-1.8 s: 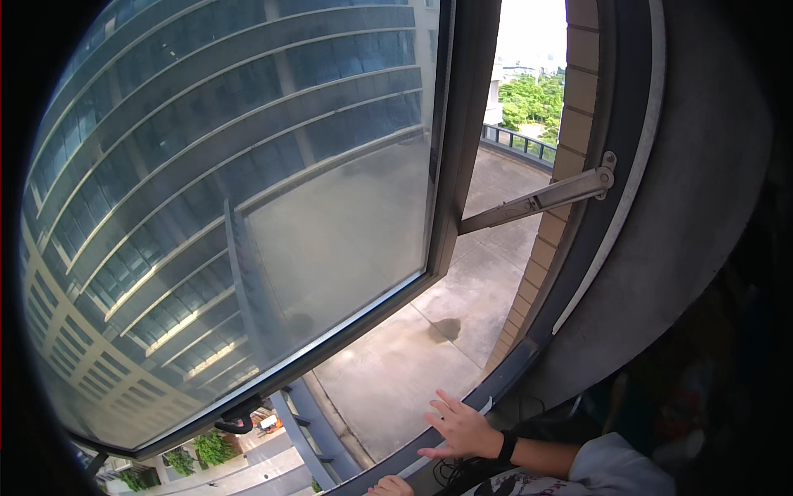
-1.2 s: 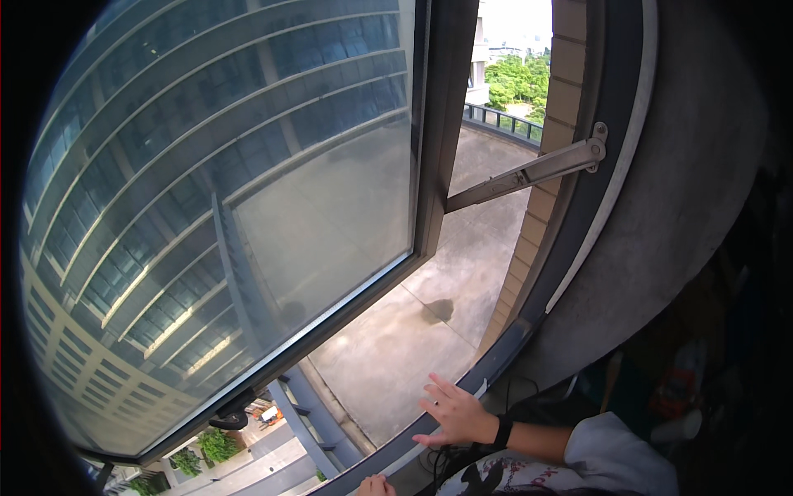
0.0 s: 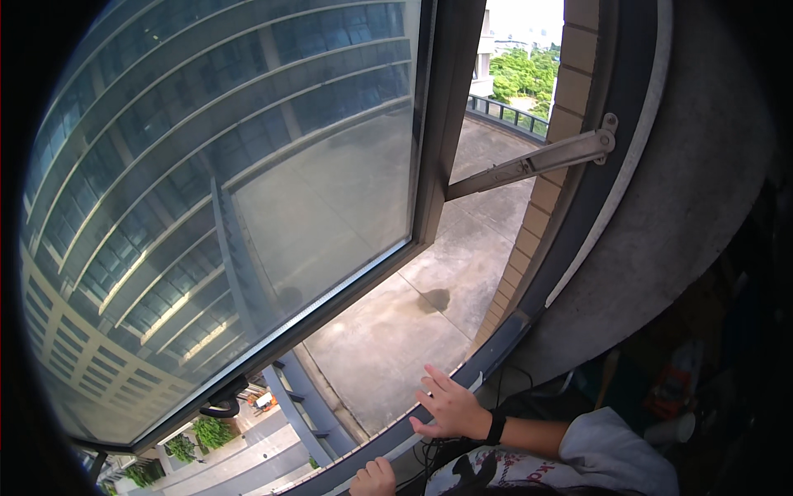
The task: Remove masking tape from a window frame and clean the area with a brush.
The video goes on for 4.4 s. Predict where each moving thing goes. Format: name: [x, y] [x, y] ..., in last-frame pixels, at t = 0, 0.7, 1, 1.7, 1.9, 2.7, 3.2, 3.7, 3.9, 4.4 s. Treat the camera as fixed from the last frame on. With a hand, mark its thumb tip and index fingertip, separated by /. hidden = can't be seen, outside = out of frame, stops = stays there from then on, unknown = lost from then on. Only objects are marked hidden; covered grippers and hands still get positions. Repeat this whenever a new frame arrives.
white masking tape strip: [396, 451] [396, 451] [396, 451] [396, 451] [396, 451] [396, 451] outside outside outside outside
left hand: [384, 473]/[379, 467] [377, 475]/[371, 474] [377, 476]/[369, 476] [378, 466]/[373, 466] [375, 466]/[367, 465] [375, 471]/[372, 478] outside/[400, 494] [465, 495]/[435, 464] outside/[468, 470] outside
right hand: [415, 420]/[424, 396] [419, 413]/[427, 397] [416, 415]/[427, 402] [415, 416]/[425, 395] [415, 419]/[423, 397] [480, 362]/[491, 360] [471, 367]/[476, 367] [449, 489]/[443, 489] [479, 494]/[477, 490] outside

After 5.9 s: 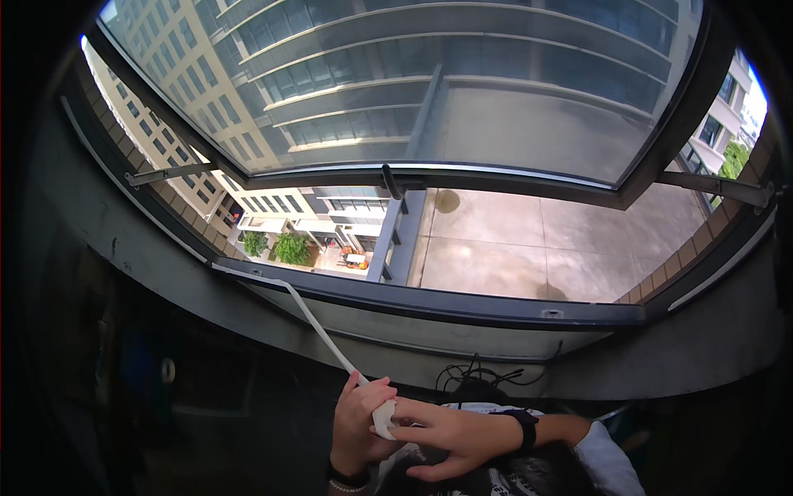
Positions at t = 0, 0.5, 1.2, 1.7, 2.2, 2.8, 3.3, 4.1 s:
white masking tape strip: [322, 332] [282, 358] [156, 387] [241, 427] [288, 418] [462, 343] [428, 335] [441, 344]
left hand: [409, 420]/[391, 394] [339, 448]/[305, 451] unknown
right hand: [413, 471]/[382, 436] [489, 379]/[483, 368] [469, 385]/[460, 375] [447, 405]/[437, 345] [428, 410]/[426, 407] [474, 337]/[459, 328] [487, 372]/[474, 351] [489, 375]/[482, 335]

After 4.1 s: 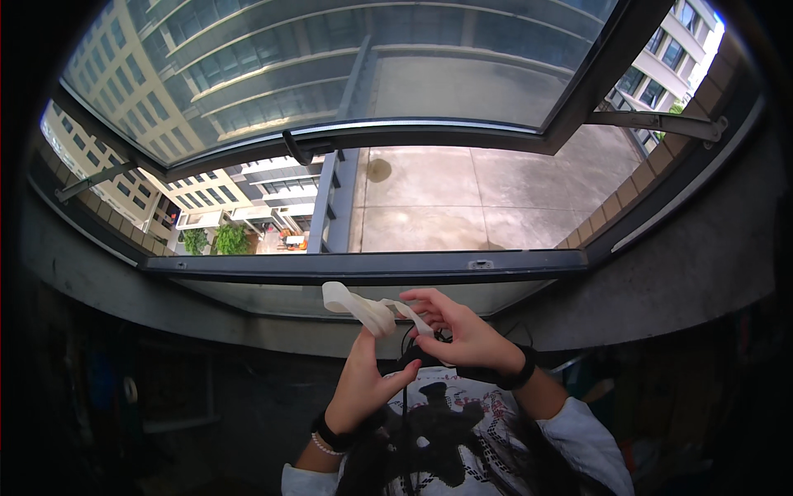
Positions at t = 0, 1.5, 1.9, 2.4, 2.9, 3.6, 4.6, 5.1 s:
white masking tape strip: [369, 311] [331, 301] [336, 301] [344, 300] [341, 299] [363, 309] stops
left hand: [416, 366]/[387, 315] [336, 322]/[340, 309] [342, 323]/[345, 309] [352, 322]/[355, 312] [351, 322]/[354, 308] [383, 338]/[382, 322] [383, 342]/[382, 332] [382, 347]/[380, 335]
right hand: [416, 338]/[403, 296] [599, 256]/[607, 253] [601, 257]/[612, 254] [602, 253]/[621, 255] [589, 258]/[609, 253] [616, 242]/[623, 245] [628, 245]/[626, 248] unknown

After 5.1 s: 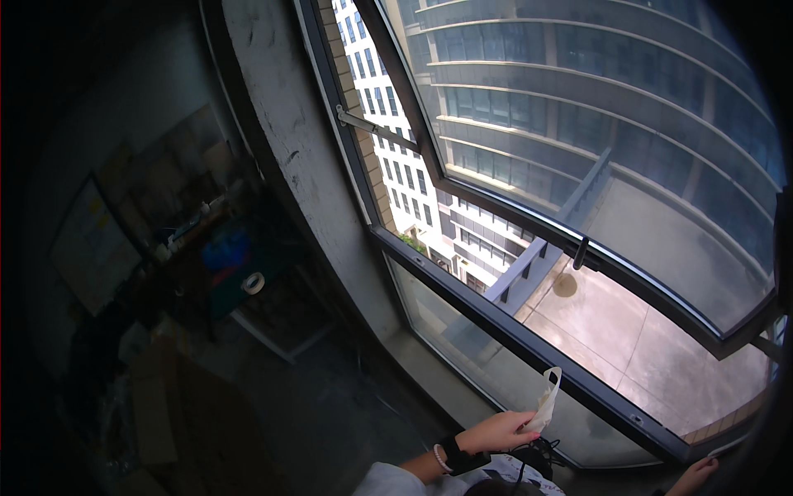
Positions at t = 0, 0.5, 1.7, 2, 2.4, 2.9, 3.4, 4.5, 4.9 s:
white masking tape strip: [545, 405] [542, 407] [551, 412] [578, 391] [685, 399] [683, 399] [669, 395] [502, 424] [445, 401]
white masking tape strip: hidden hidden hidden hidden [734, 418] hidden hidden [534, 466] [471, 428]
left hand: [538, 435]/[539, 426] [532, 436]/[530, 429] [538, 436]/[533, 432] [573, 417]/[577, 410] [662, 446]/[677, 416] [652, 444]/[655, 444] [637, 450]/[636, 449] [515, 453]/[519, 440] [464, 424]/[466, 409]

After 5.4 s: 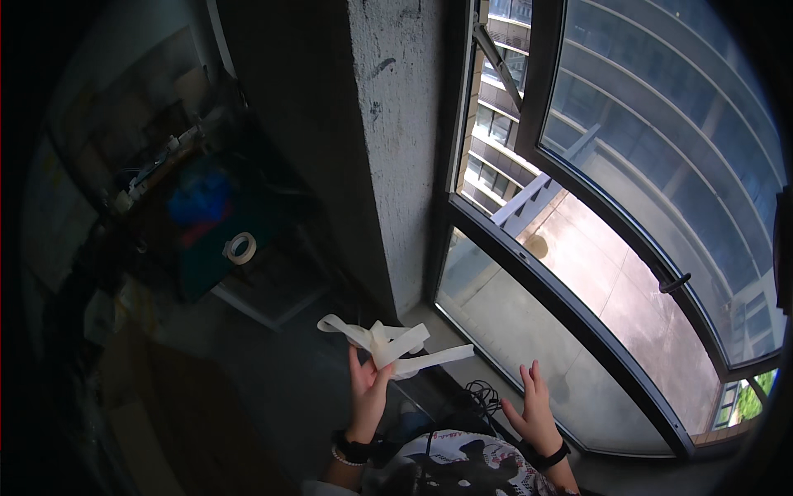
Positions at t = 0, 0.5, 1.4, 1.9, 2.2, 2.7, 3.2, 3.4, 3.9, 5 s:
white masking tape strip: [367, 339] [283, 384] [256, 288] [252, 301] [264, 295] [262, 296] [266, 292] [263, 290] [268, 300] [278, 306]
white masking tape strip: [421, 360] [313, 385] [291, 301] [274, 316] [291, 311] [284, 316] [285, 312] [281, 309] [284, 321] hidden
white masking tape strip: [463, 93] [463, 93] [463, 93] hidden hidden hidden [437, 174] [432, 162] [455, 75] [535, 69]
left hand: [390, 364]/[357, 338] [279, 390]/[265, 376] [261, 297]/[258, 290] [254, 307]/[253, 306] [262, 303]/[268, 300] [260, 305]/[266, 303] [264, 302]/[272, 297] [262, 301]/[270, 296] [266, 309]/[269, 310] [281, 321]/[283, 309]
right hand: [506, 403]/[527, 368] [417, 247]/[429, 199] [464, 206]/[464, 207] [474, 205]/[474, 207] [476, 205]/[476, 210] [469, 192]/[465, 193] [477, 195]/[482, 195] [473, 190]/[478, 182] [487, 104]/[497, 103] [613, 110]/[612, 103]

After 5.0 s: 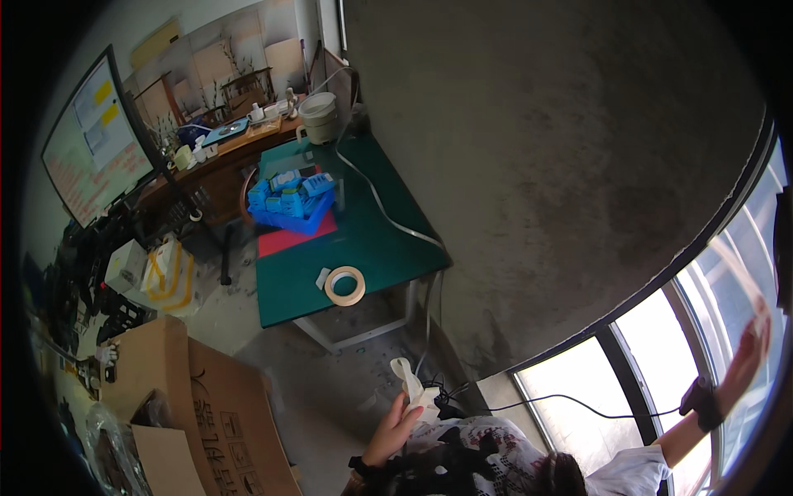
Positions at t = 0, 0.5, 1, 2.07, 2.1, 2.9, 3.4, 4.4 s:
white masking tape strip: [413, 388] [385, 408] [389, 424] outside outside hidden hidden outside
white masking tape strip: [736, 270] [752, 244] hidden outside outside hidden hidden hidden
left hand: [419, 408]/[415, 390] [391, 431]/[389, 411] [391, 444]/[390, 423] outside outside outside outside outside
right hand: [757, 331]/[757, 317] [750, 351]/[770, 332] unknown

